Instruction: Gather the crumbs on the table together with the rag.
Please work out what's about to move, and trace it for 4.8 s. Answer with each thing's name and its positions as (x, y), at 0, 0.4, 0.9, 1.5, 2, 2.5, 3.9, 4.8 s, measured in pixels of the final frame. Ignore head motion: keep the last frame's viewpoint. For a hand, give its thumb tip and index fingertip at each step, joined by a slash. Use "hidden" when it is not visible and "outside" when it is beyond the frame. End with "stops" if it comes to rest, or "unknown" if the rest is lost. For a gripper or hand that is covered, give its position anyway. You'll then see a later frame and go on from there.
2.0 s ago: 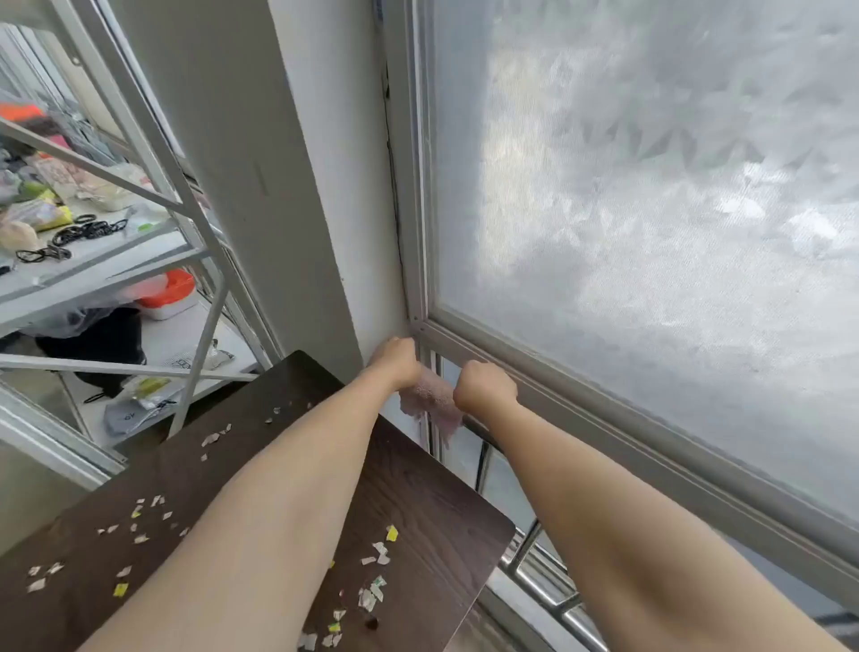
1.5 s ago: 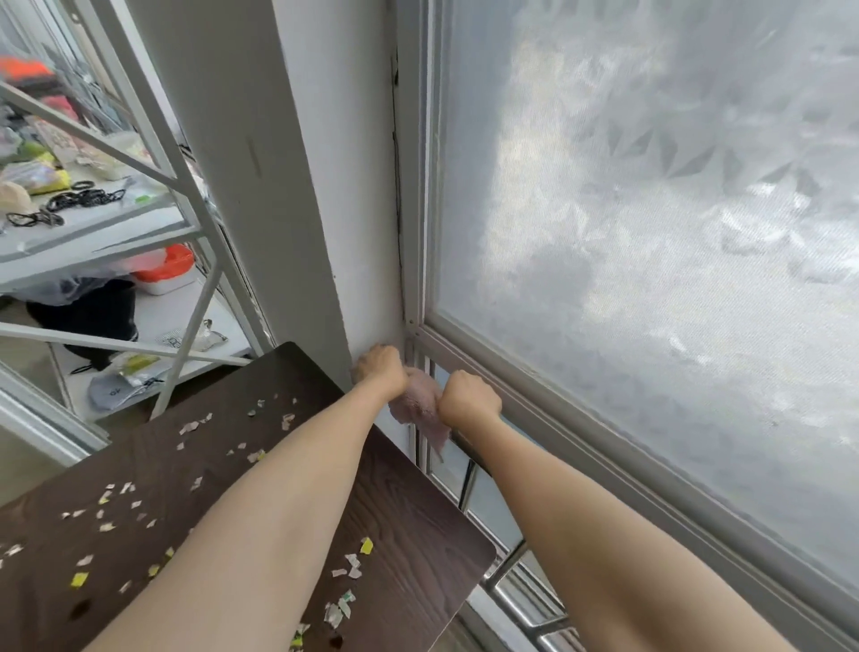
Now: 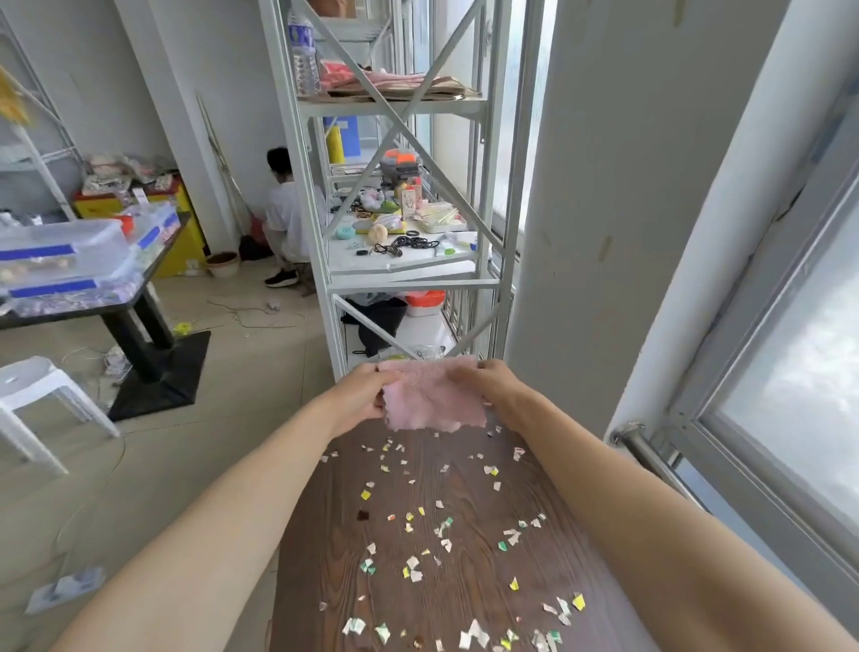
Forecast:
pink rag: (432, 394) (418, 399) (411, 401) (423, 434) (483, 456) (527, 404) (462, 436) (461, 409)
colorful paper crumbs: (443, 538) (443, 538) (443, 538) (443, 538) (443, 538) (443, 538) (444, 517) (432, 538)
left hand: (402, 377)/(411, 374) (416, 409)/(410, 389) (410, 406)/(419, 376) (410, 439)/(422, 408) (430, 452)/(430, 436) (433, 450)/(434, 437) (429, 455)/(433, 434) (328, 492)/(334, 476)
right hand: (450, 368)/(456, 379) (440, 370)/(450, 382) (410, 362)/(404, 388) (420, 412)/(423, 438) (486, 444)/(488, 448) (540, 414)/(539, 412) (477, 444)/(470, 439) (462, 413)/(463, 417)

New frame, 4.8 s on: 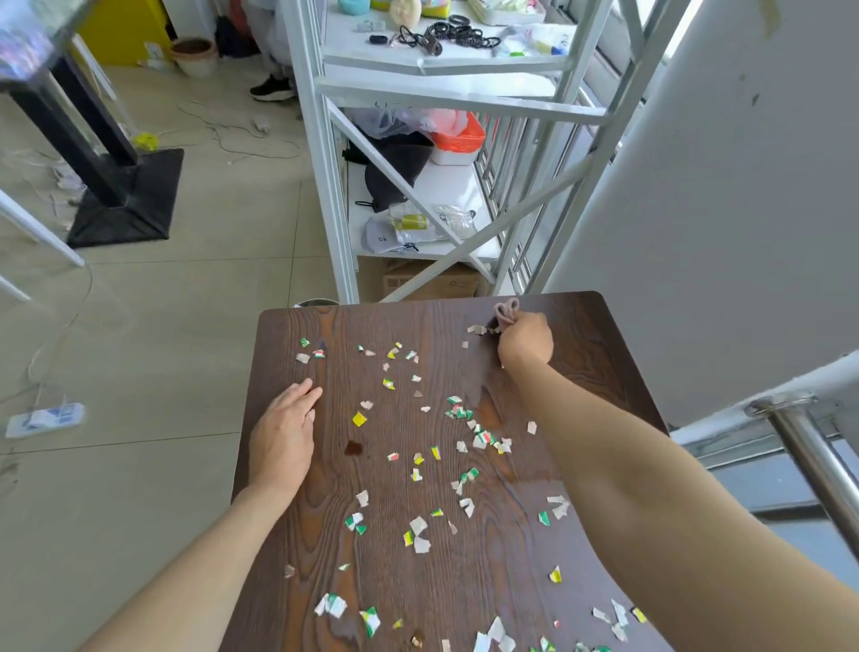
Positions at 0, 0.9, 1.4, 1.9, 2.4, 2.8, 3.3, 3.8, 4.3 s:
pink rag: (506, 316) (475, 318) (409, 333) (348, 454) (335, 316) (290, 384) (336, 521) (402, 412) (365, 486)
colorful paper crumbs: (443, 477) (430, 486) (424, 482) (433, 513) (396, 507) (397, 509) (435, 537) (420, 531) (417, 542)
left hand: (305, 412)/(316, 389) (295, 426)/(304, 400) (294, 429)/(303, 401) (293, 432)/(304, 402) (280, 440)/(273, 409) (279, 440)/(271, 407) (277, 442)/(269, 409) (296, 448)/(294, 411) (293, 452)/(293, 414)
right hand: (507, 322)/(507, 326) (486, 333)/(480, 322) (431, 345)/(420, 332) (374, 440)/(362, 441) (333, 328)/(336, 339) (311, 376)/(297, 375) (359, 503)/(334, 504) (429, 420)/(419, 415) (398, 488)/(386, 489)

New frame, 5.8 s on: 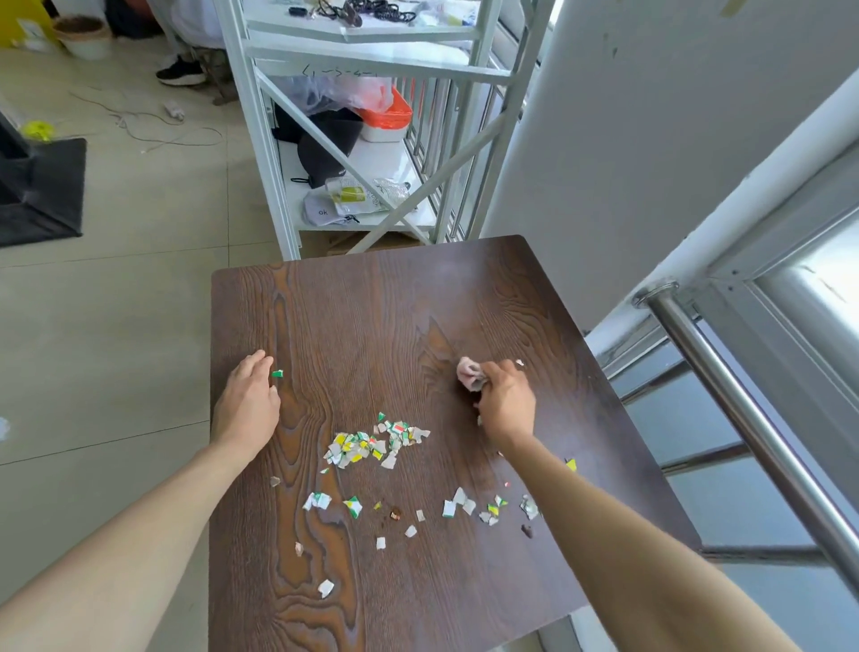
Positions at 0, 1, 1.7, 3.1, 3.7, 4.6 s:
pink rag: (471, 374) (462, 394) (557, 435) (457, 465) (413, 442) (388, 489)
colorful paper crumbs: (392, 460) (405, 460) (409, 461) (393, 476) (372, 469) (344, 480)
left hand: (269, 385)/(265, 357) (382, 380)/(393, 362) (383, 380)/(394, 360) (357, 414)/(364, 384) (276, 531)/(262, 490) (263, 574)/(245, 530)
right hand: (492, 391)/(482, 377) (485, 409)/(469, 390) (577, 460)/(564, 440) (468, 473)/(458, 470) (427, 468)/(421, 442) (400, 509)/(399, 482)

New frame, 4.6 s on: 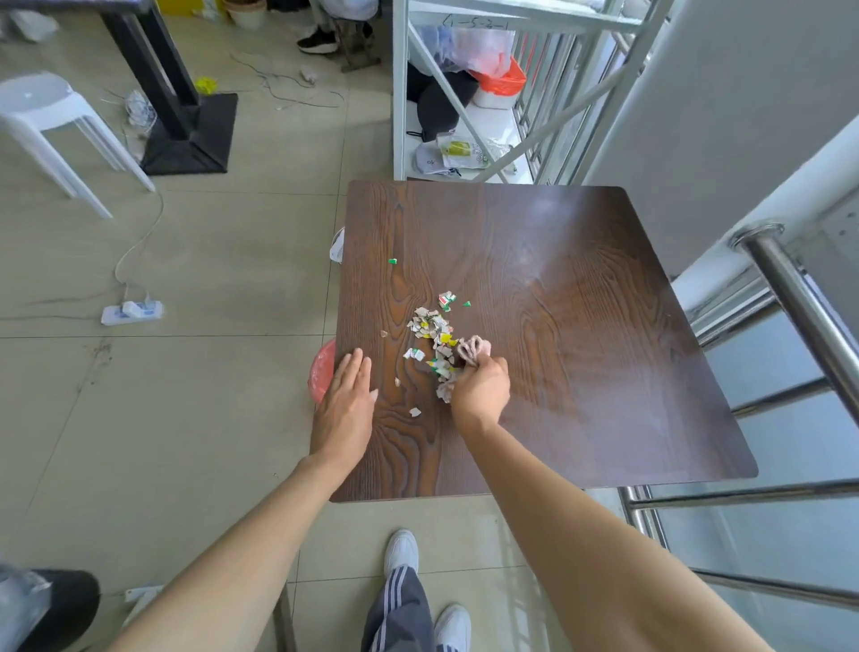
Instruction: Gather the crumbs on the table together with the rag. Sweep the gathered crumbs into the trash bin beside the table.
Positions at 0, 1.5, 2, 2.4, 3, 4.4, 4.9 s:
pink rag: (472, 352) (395, 331) (436, 306) (456, 294) (419, 256) (377, 277) (353, 258)
colorful paper crumbs: (436, 344) (378, 309) (370, 302) (370, 302) (370, 302) (359, 301) (348, 282)
right hand: (481, 367)/(482, 351) (400, 333)/(391, 332) (443, 314)/(433, 320) (468, 300)/(466, 295) (429, 259)/(423, 258) (388, 293)/(384, 274) (367, 274)/(361, 256)

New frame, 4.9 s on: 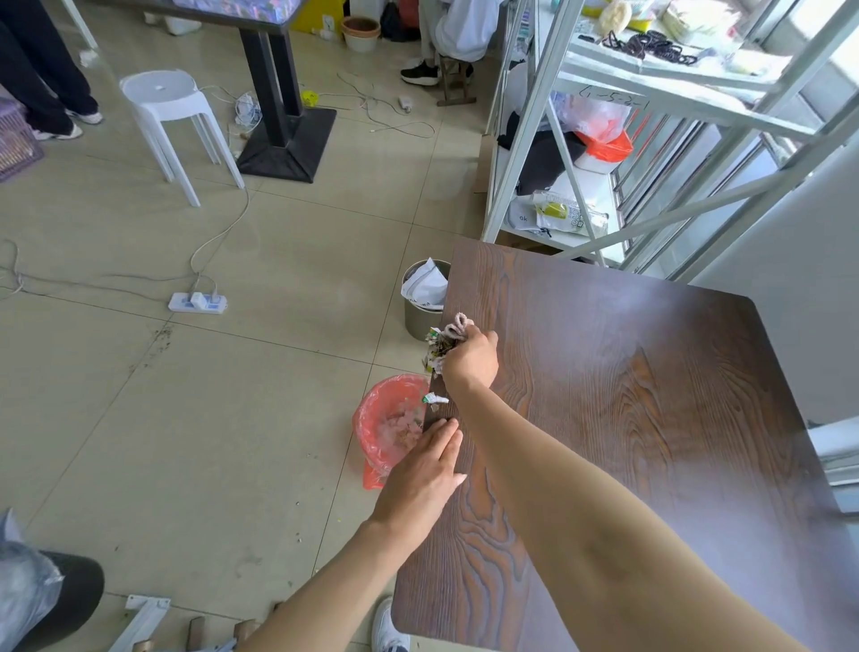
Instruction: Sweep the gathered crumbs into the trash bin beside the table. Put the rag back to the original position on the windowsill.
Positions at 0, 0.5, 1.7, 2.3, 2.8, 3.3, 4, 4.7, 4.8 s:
pink rag: (458, 331) (431, 317) (436, 346) (381, 358) (387, 350) (440, 329) (560, 359) outside outside
colorful paper crumbs: (440, 350) (407, 420) (405, 429) (405, 429) (405, 429) (405, 429) hidden hidden hidden
right hand: (471, 353)/(465, 329) (449, 335)/(437, 323) (449, 366)/(443, 354) (393, 363)/(395, 336) (409, 354)/(408, 329) (449, 318)/(447, 331) (576, 327)/(557, 365) outside outside

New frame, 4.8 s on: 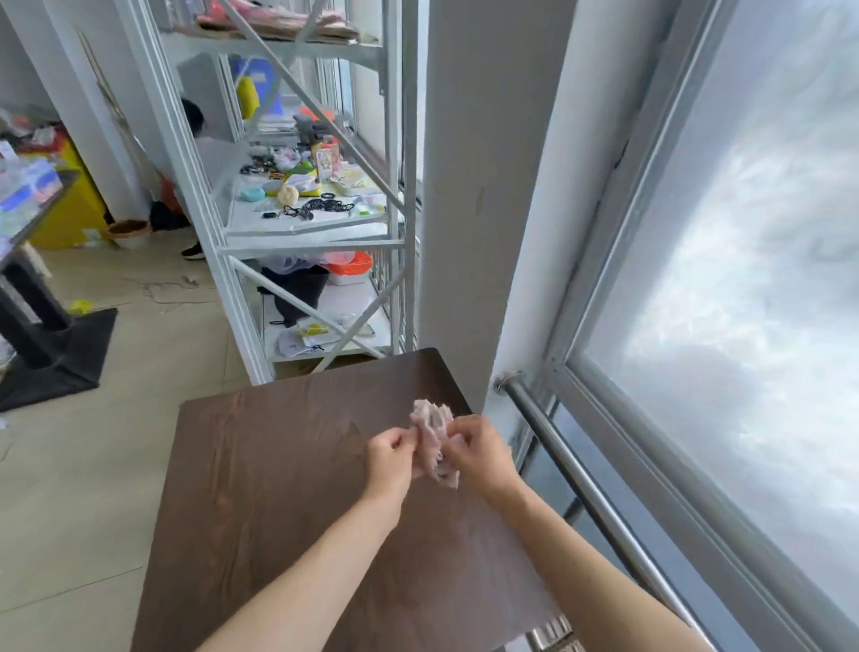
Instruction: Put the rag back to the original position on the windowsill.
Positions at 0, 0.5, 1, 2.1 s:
pink rag: (434, 440) (533, 391) (547, 426) (551, 426)
left hand: (413, 433)/(428, 443) (490, 388)/(501, 396) (535, 450)/(546, 429) (536, 441)/(548, 404)
right hand: (433, 436)/(442, 450) (578, 391)/(556, 375) (588, 453)/(584, 444) (582, 449)/(577, 443)

